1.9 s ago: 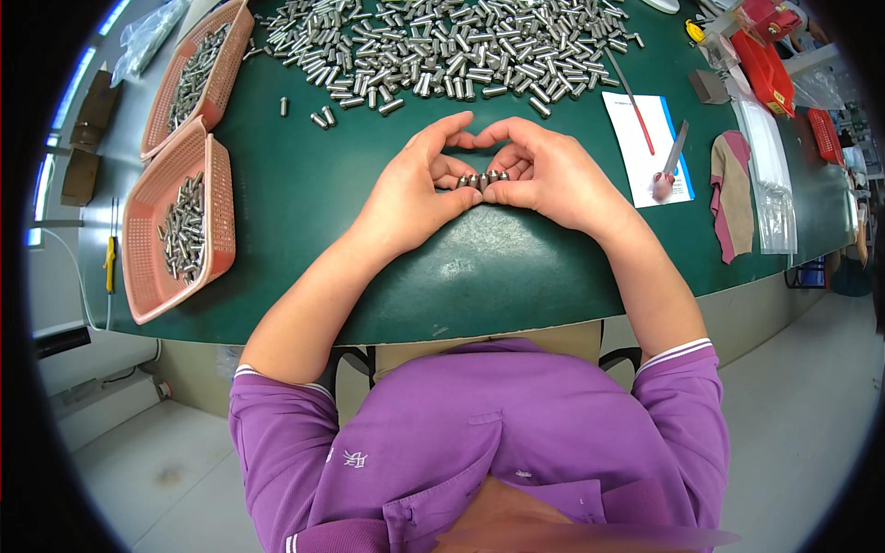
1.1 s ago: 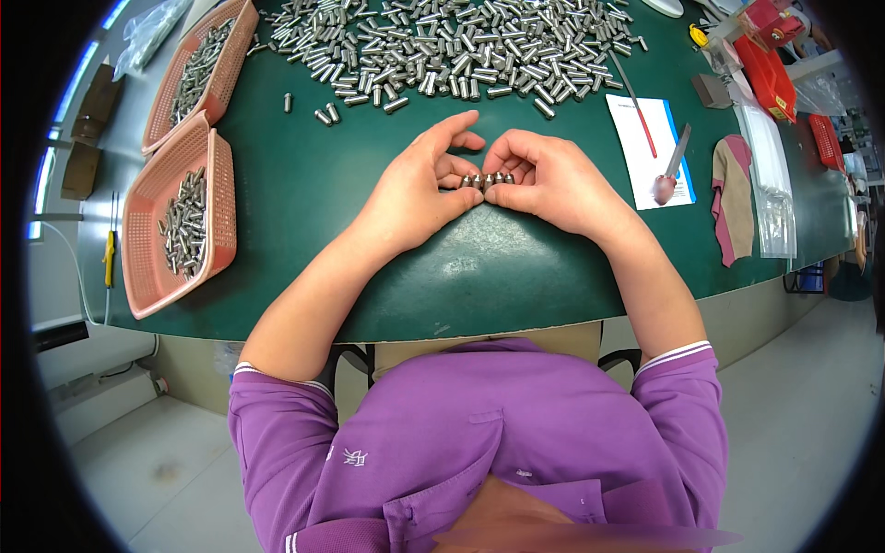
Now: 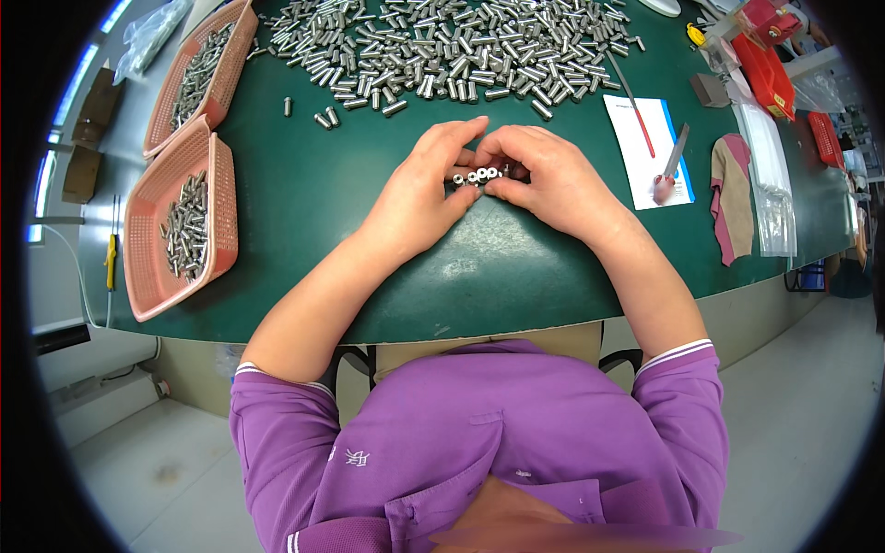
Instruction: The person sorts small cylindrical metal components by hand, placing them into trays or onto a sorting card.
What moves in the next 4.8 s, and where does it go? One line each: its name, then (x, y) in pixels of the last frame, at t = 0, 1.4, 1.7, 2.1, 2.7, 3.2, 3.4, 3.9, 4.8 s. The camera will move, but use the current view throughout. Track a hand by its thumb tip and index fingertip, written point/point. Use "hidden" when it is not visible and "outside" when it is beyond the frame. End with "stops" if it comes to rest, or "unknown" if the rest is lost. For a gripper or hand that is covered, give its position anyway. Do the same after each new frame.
bunch of small metal cylinders: (478, 176) (480, 173) (485, 165) (465, 163) (434, 161) (437, 164) (443, 174) stops
left hand: (472, 190)/(485, 123) (427, 118)/(392, 145) (496, 179)/(476, 142) (502, 177)/(477, 155) (424, 103)/(442, 153) (429, 104)/(442, 158) (436, 111)/(454, 156) (433, 108)/(450, 158) (435, 115)/(455, 156)
right hand: (492, 186)/(488, 163) (546, 97)/(561, 105) (541, 82)/(539, 72) (533, 86)/(531, 77) (495, 156)/(470, 125) (500, 165)/(465, 136) (487, 178)/(443, 153) (488, 184)/(448, 161) (485, 187)/(443, 165)

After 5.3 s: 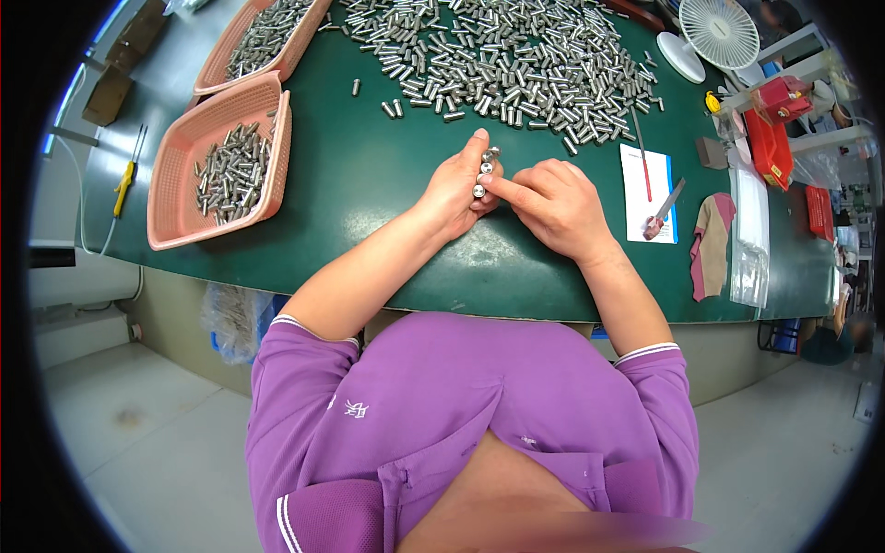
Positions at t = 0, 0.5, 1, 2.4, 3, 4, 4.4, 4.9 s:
bunch of small metal cylinders: (484, 173) (483, 172) (486, 183) (496, 194) (482, 172) stops
left hand: (480, 128)/(488, 166) (476, 124)/(484, 168) (486, 129)/(489, 177) (499, 135)/(505, 175) (483, 127)/(488, 164) stops
right hand: (513, 200)/(486, 180) (517, 201)/(502, 182) (513, 201)/(490, 179) (516, 198)/(498, 180) (544, 177)/(550, 164) (513, 197)/(507, 181) (500, 209)/(491, 193) (522, 185)/(522, 173)

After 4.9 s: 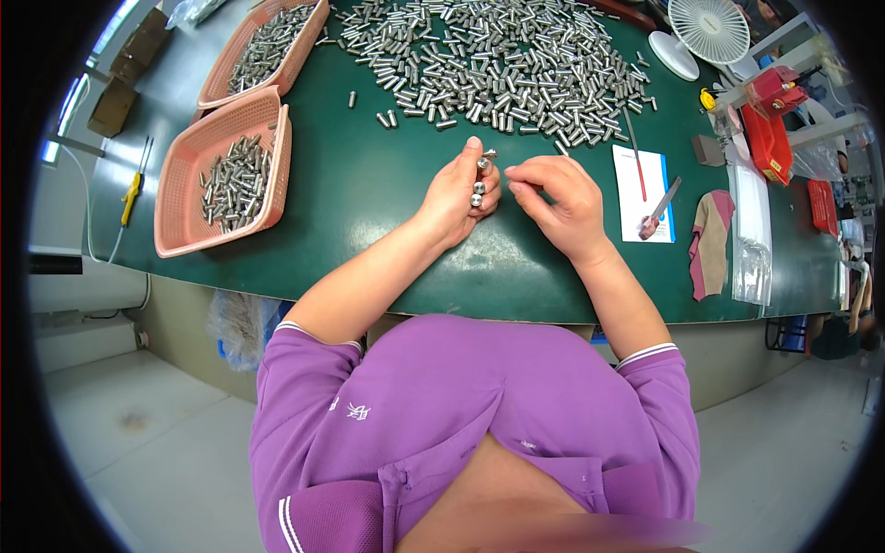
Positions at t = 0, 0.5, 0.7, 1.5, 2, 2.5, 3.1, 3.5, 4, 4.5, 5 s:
pair of small metal cylinders: hidden hidden (501, 194) (494, 209) (491, 216) (480, 225) (498, 183) (475, 206) (496, 234) (469, 223) (464, 216)
left hand: (470, 134)/(484, 170) (478, 141)/(494, 169) (471, 138)/(488, 173) (479, 142)/(482, 182) (482, 143)/(497, 171) (467, 136)/(477, 168) (250, 141)/(243, 157) (398, 185)/(401, 171) (486, 236)/(482, 223) (461, 230)/(453, 217) (457, 224)/(448, 211)
right hand: (513, 189)/(512, 177) (495, 210)/(490, 192) (507, 203)/(509, 184) (505, 208)/(503, 193) (498, 219)/(495, 201) (489, 237)/(482, 222) (505, 188)/(506, 174) (485, 212)/(484, 197) (519, 238)/(517, 214) (655, 228)/(648, 212) (657, 231)/(645, 209)

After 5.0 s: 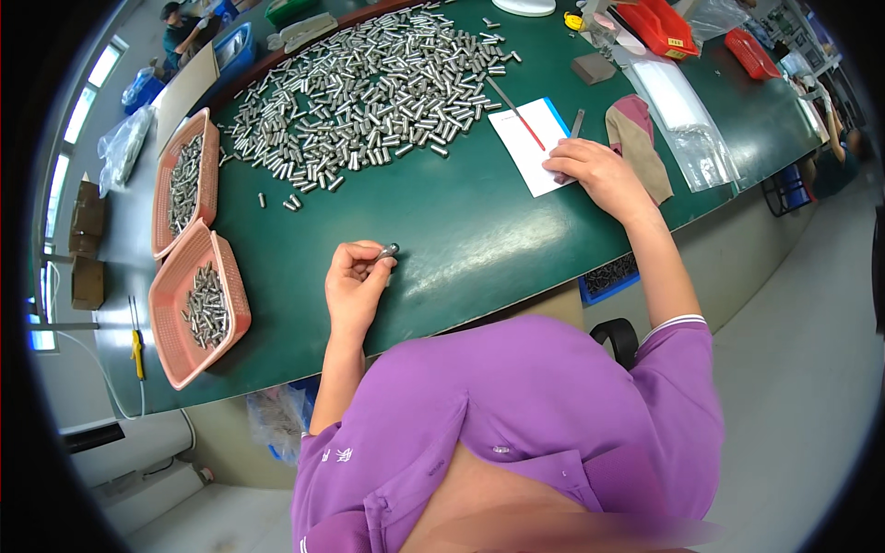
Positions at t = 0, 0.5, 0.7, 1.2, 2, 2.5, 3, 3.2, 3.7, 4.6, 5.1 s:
pair of small metal cylinders: (389, 252) (428, 250) (512, 231) (533, 184) (421, 242) (418, 235) (422, 241) stops
flat metal file with pink handle: (574, 135) (562, 123) (560, 122) (592, 91) (447, 191) (429, 188) (425, 215) (434, 219) stops
white card with blue edge: (534, 145) (534, 145) (534, 145) (538, 146) (437, 229) stops
thin file with red handle: (516, 112) (516, 112) (516, 112) (547, 82) stops
left hand: (387, 261)/(373, 254) (421, 255)/(414, 249) (501, 235)/(496, 224) (530, 190)/(523, 176) (412, 250)/(406, 243) (417, 246)/(413, 234) (420, 253)/(414, 247) stops
right hand: (575, 172)/(552, 159) (565, 123)/(565, 102) (563, 123)/(566, 99) (598, 88)/(607, 67) (448, 200)/(449, 172) (399, 181)/(395, 168) (401, 172)/(400, 200) (438, 158)/(444, 207) (452, 151)/(446, 207) (456, 142)/(449, 198) (464, 145)/(455, 201)

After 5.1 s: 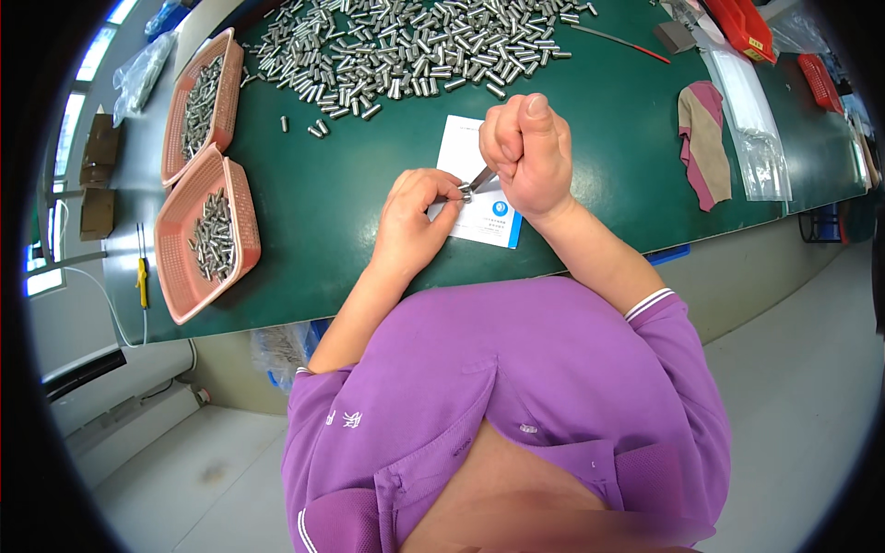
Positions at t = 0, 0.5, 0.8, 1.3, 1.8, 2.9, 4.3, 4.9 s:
flat metal file with pink handle: (488, 171) (474, 180) (479, 178) hidden hidden (595, 142) (587, 152) (587, 152)
white card with blue edge: (478, 182) (478, 182) (478, 182) (478, 182) (478, 182) (491, 150) (548, 138) (548, 138)
left hand: (454, 203)/(451, 198) (457, 204)/(453, 203) (459, 207)/(461, 194) (473, 216)/(477, 201) (471, 218)/(466, 209) (385, 151)/(384, 129) (434, 157)/(429, 133) (420, 154)/(421, 111)
right hand: (538, 93)/(513, 153) (512, 101)/(497, 162) (532, 112)/(515, 165) (447, 167)/(483, 176) (451, 155)/(481, 166) (507, 182)/(507, 169) (476, 139)/(469, 131) (469, 143)/(479, 131)

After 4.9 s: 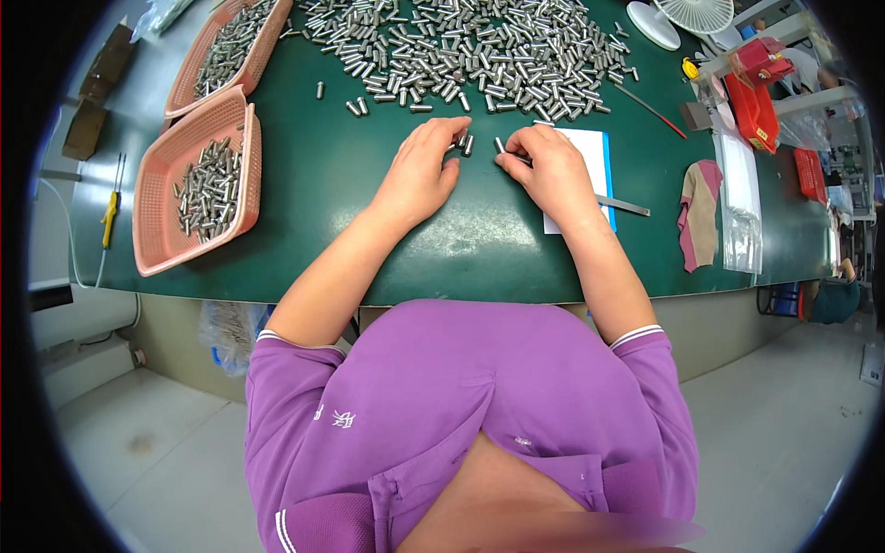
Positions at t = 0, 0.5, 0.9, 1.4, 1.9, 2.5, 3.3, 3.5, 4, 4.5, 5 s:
bunch of small metal cylinders: (477, 144) (474, 147) (471, 165) (472, 164) (471, 168) (472, 172) (455, 171) (465, 173) (485, 172) (482, 174) (465, 175)
left hand: (449, 162)/(465, 122) (435, 158)/(450, 115) (456, 178)/(464, 118) (454, 180)/(471, 124) (452, 183)/(473, 122) (437, 168)/(451, 111) (419, 150)/(428, 104) (424, 159)/(443, 109) (440, 171)/(467, 124) (449, 179)/(479, 166) (434, 172)/(468, 163)
right hand: (499, 165)/(511, 156) (480, 164)/(476, 135) (477, 180)/(467, 155) (488, 181)/(487, 153) (479, 183)/(480, 158) (507, 183)/(491, 150) (508, 180)/(482, 153) (514, 175)/(488, 150) unknown

